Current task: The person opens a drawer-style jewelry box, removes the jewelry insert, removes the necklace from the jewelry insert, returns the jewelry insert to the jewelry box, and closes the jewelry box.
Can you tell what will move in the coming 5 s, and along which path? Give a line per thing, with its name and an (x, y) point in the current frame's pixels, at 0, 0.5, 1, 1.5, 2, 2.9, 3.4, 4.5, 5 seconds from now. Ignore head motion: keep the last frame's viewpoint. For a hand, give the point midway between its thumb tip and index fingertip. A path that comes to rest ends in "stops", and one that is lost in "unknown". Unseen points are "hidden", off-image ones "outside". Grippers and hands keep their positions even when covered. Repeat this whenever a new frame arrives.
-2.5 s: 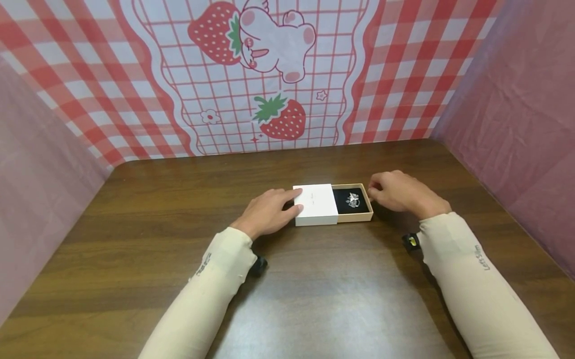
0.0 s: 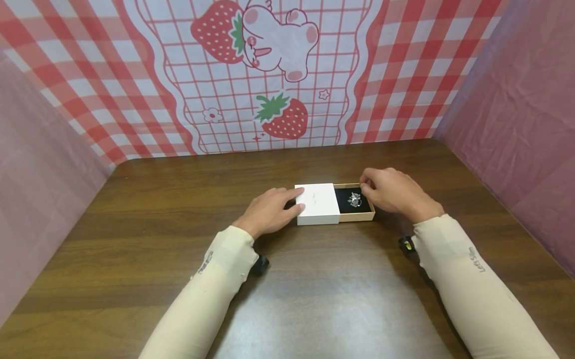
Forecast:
right hand: (366, 187) (363, 189) (362, 190) (361, 194) (359, 200) (358, 202) (360, 201) (364, 200) (364, 200)

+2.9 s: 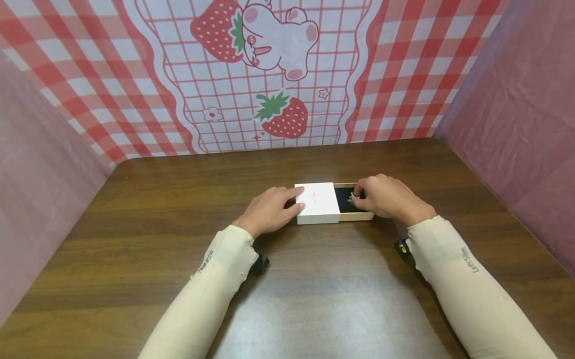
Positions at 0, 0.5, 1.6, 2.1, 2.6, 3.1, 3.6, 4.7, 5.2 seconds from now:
right hand: (359, 201) (360, 200) (364, 199) (364, 199) (363, 199) (363, 197) (363, 196) (363, 190) (362, 189)

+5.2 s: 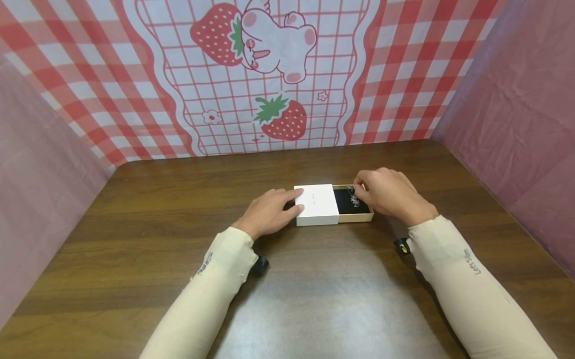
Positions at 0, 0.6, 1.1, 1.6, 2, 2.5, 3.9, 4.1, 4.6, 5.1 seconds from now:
silver necklace: (354, 199) (354, 197) (354, 196) (352, 197) (353, 196) (351, 196) (351, 191) (350, 191) (348, 189) (352, 185)
right hand: (361, 190) (361, 188) (360, 186) (359, 186) (360, 184) (360, 186) (362, 178) (360, 177) (359, 176) (362, 173)

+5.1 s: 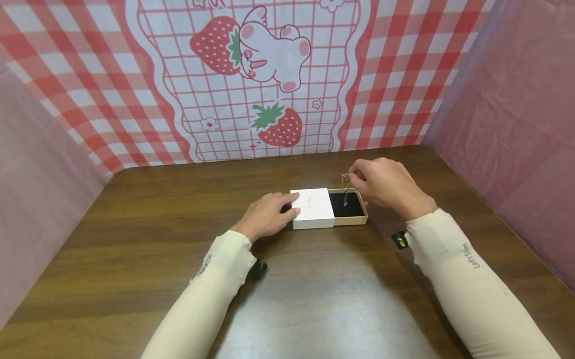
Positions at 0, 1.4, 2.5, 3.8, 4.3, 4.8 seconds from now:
silver necklace: (346, 188) (349, 185) (357, 181) (369, 184) (371, 184) (374, 184)
right hand: (356, 177) (362, 173) (373, 168) (386, 170) (389, 172) (394, 170)

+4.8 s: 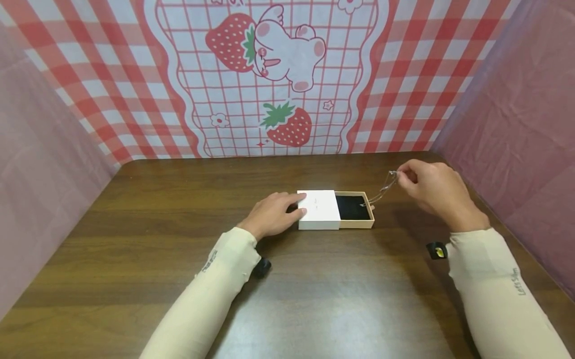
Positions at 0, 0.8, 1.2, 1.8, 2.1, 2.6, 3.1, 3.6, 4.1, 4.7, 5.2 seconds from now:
silver necklace: (384, 188) (392, 187) (396, 189) (396, 192) (396, 194) (395, 196) (396, 198) stops
right hand: (405, 175) (413, 176) (416, 178) (415, 180) (414, 181) (413, 184) (412, 186) (411, 190) stops

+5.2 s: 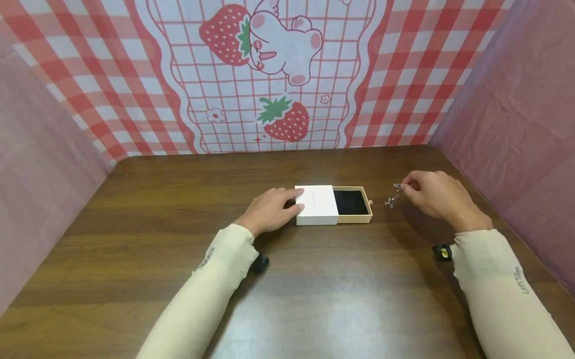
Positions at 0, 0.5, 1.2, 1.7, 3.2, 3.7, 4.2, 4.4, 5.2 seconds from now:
right hand: (406, 186) (405, 189) (405, 192) (404, 195) (403, 202) (400, 202) (394, 202) (392, 202) (386, 205)

